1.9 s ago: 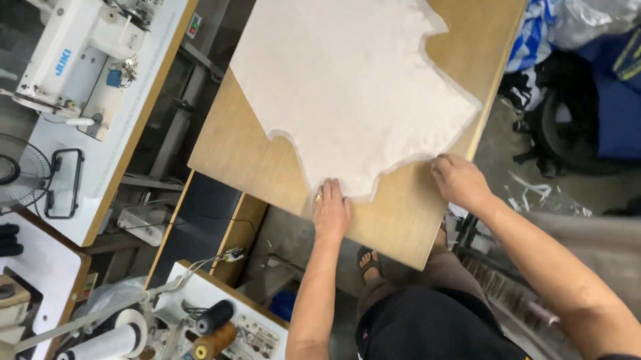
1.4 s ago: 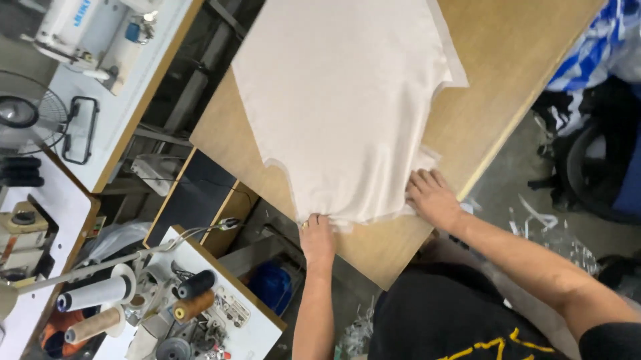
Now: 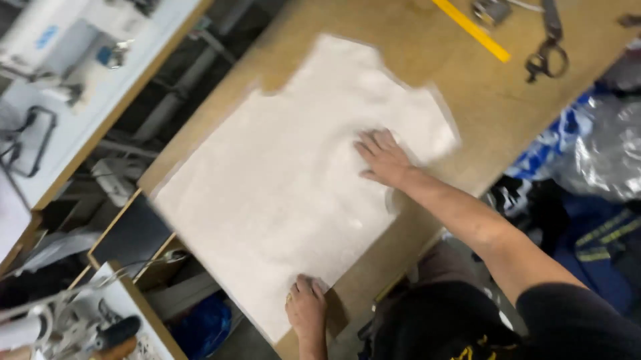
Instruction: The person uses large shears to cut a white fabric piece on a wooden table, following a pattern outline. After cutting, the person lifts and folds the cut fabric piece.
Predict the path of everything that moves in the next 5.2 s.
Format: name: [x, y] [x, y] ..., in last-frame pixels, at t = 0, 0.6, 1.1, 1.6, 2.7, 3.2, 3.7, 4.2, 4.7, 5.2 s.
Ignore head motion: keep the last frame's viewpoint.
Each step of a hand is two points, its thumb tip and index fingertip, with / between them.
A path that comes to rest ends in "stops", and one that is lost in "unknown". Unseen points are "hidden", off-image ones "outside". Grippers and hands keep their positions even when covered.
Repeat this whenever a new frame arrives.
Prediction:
white fabric bodice piece: [295, 180] [315, 119] [308, 150] [294, 199] [336, 201] stops
large metal shears: [550, 38] [550, 38] [550, 38] [496, 121] [432, 264] [432, 221] [435, 208] [434, 210] [432, 211] [414, 234]
left hand: [315, 282]/[297, 275] [356, 199]/[325, 198] [341, 214]/[310, 221] [299, 245]/[269, 242] [473, 280]/[466, 293] [468, 226]/[470, 235] [468, 209]/[462, 207] [468, 211]/[464, 206] [466, 215]/[465, 208] [451, 248]/[451, 258]
right hand: [364, 184]/[360, 151] [417, 111]/[415, 91] unknown

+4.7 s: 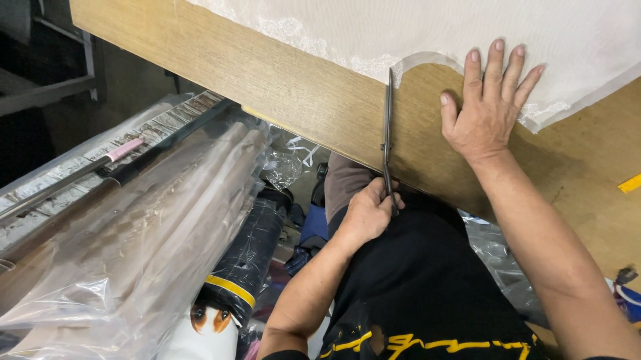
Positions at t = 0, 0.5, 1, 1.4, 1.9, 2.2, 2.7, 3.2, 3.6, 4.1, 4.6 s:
large metal shears: [387, 148] [344, 142] [325, 124] [322, 114] [320, 100] [320, 92] [331, 73] [341, 54] [354, 36] [371, 29] [358, 42]
left hand: [391, 196]/[399, 189] [346, 188]/[334, 186] [312, 169]/[300, 163] [300, 156]/[292, 150] [291, 138]/[284, 132] [290, 133]/[282, 126] [299, 114]/[288, 108] [297, 89]/[284, 83] [296, 59]/[285, 56] [302, 46]/[296, 47] [297, 63]/[286, 57]
right hand: [444, 91]/[476, 52] [389, 103]/[396, 74] [389, 96]/[397, 69] [392, 95]/[401, 68] [393, 96]/[403, 71] [394, 95]/[403, 69] [388, 90]/[401, 66] [387, 82]/[403, 62] [385, 82]/[400, 61] [383, 79]/[403, 56] [382, 74]/[404, 53]

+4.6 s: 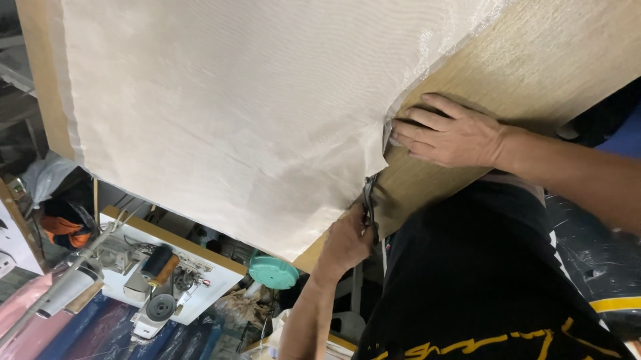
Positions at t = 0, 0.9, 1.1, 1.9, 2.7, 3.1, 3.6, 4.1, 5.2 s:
large metal shears: [371, 182] [373, 176] [371, 177] [357, 177] [351, 160] [353, 149] [362, 138] [371, 127] [401, 100]
left hand: [372, 224]/[367, 224] [377, 221]/[376, 214] [377, 223]/[376, 216] [354, 220]/[358, 210] [340, 206]/[345, 197] [337, 195]/[341, 192] [342, 185]/[348, 178] [355, 175]/[358, 168] [386, 153]/[381, 152]
right hand: [405, 153]/[394, 134] [401, 151]/[393, 134] [401, 152]/[392, 134] [405, 154]/[393, 134] [406, 154]/[396, 135] [407, 152]/[399, 134] [409, 152]/[401, 133] [412, 148]/[400, 132] [418, 142]/[402, 128]

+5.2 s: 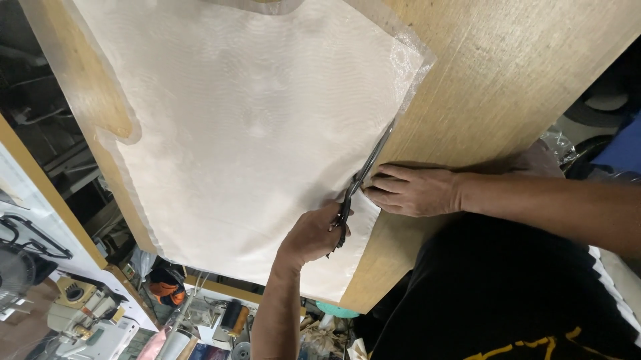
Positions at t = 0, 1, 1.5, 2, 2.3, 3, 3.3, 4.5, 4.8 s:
large metal shears: [357, 182] [373, 159] [379, 145] [384, 138] [384, 135] [370, 234] [306, 231] [398, 168] [397, 160]
left hand: [352, 230]/[352, 226] [371, 211]/[366, 210] [380, 201]/[372, 201] [381, 193]/[369, 196] [387, 188]/[372, 193] [368, 292]/[366, 267] [328, 261]/[319, 254] [399, 220]/[392, 220] [389, 214]/[383, 214]
right hand: [387, 206]/[371, 197] [388, 205]/[375, 196] [387, 207]/[374, 195] [388, 207]/[373, 197] [389, 207]/[374, 197] [457, 170]/[455, 148] [440, 125]/[443, 87] [454, 120]/[450, 86] [454, 119]/[451, 85]

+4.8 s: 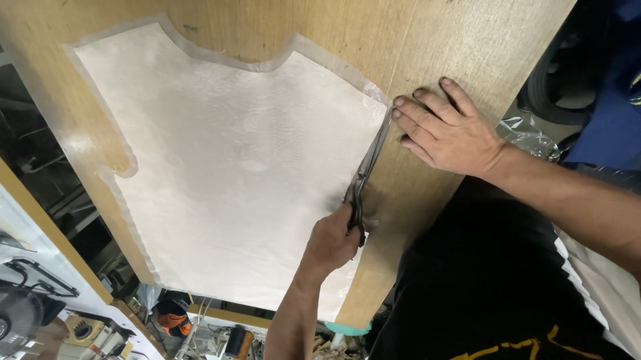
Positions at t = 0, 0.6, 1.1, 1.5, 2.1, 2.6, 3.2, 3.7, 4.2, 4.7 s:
white fabric bodice piece: [240, 178] [240, 178] [240, 178] [240, 178] [240, 178] [263, 259] [254, 250] [282, 243] stops
large metal shears: [361, 180] [357, 176] [358, 173] [367, 192] [280, 262] [308, 277] [360, 267] [441, 231] [456, 205] [454, 208]
thin sheer fabric strip: [359, 172] [359, 172] [359, 172] [359, 172] [455, 149] hidden hidden hidden hidden hidden
left hand: [358, 231]/[354, 231] [363, 225]/[360, 228] [363, 222]/[362, 223] [351, 238]/[357, 239] [311, 282]/[304, 282] [335, 295]/[328, 292] [387, 288]/[373, 292] [469, 267]/[456, 264] [495, 245]/[491, 248] [491, 251]/[493, 245]
right hand: [399, 141]/[392, 112] [397, 141]/[390, 111] [399, 140]/[392, 110] [430, 123]/[425, 102] [538, 172]/[524, 164] [370, 254]/[347, 239] [381, 215]/[367, 199] [396, 154]/[376, 130] [412, 169]/[397, 146] [388, 154]/[377, 141]

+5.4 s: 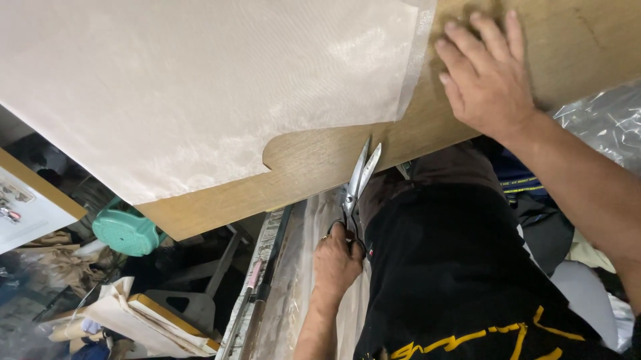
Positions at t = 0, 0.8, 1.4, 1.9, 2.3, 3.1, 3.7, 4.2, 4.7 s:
large metal shears: [351, 200] [354, 188] [354, 187] [391, 170] [393, 165] [394, 150] [394, 138] [398, 127] [400, 119]
left hand: [354, 244]/[345, 240] [350, 229]/[345, 229] [356, 228]/[348, 222] [397, 222]/[389, 219] [403, 214]/[399, 209] [403, 199]/[402, 197] [409, 187]/[404, 185] [411, 172]/[410, 174] [415, 159]/[414, 158]
right hand: [433, 70]/[433, 44] [386, 97]/[392, 45] [440, 106]/[439, 87] [410, 121]/[408, 121] [411, 117]/[406, 121] [410, 116]/[405, 123] [427, 97]/[426, 85] [426, 93]/[421, 75] [428, 93]/[420, 78]

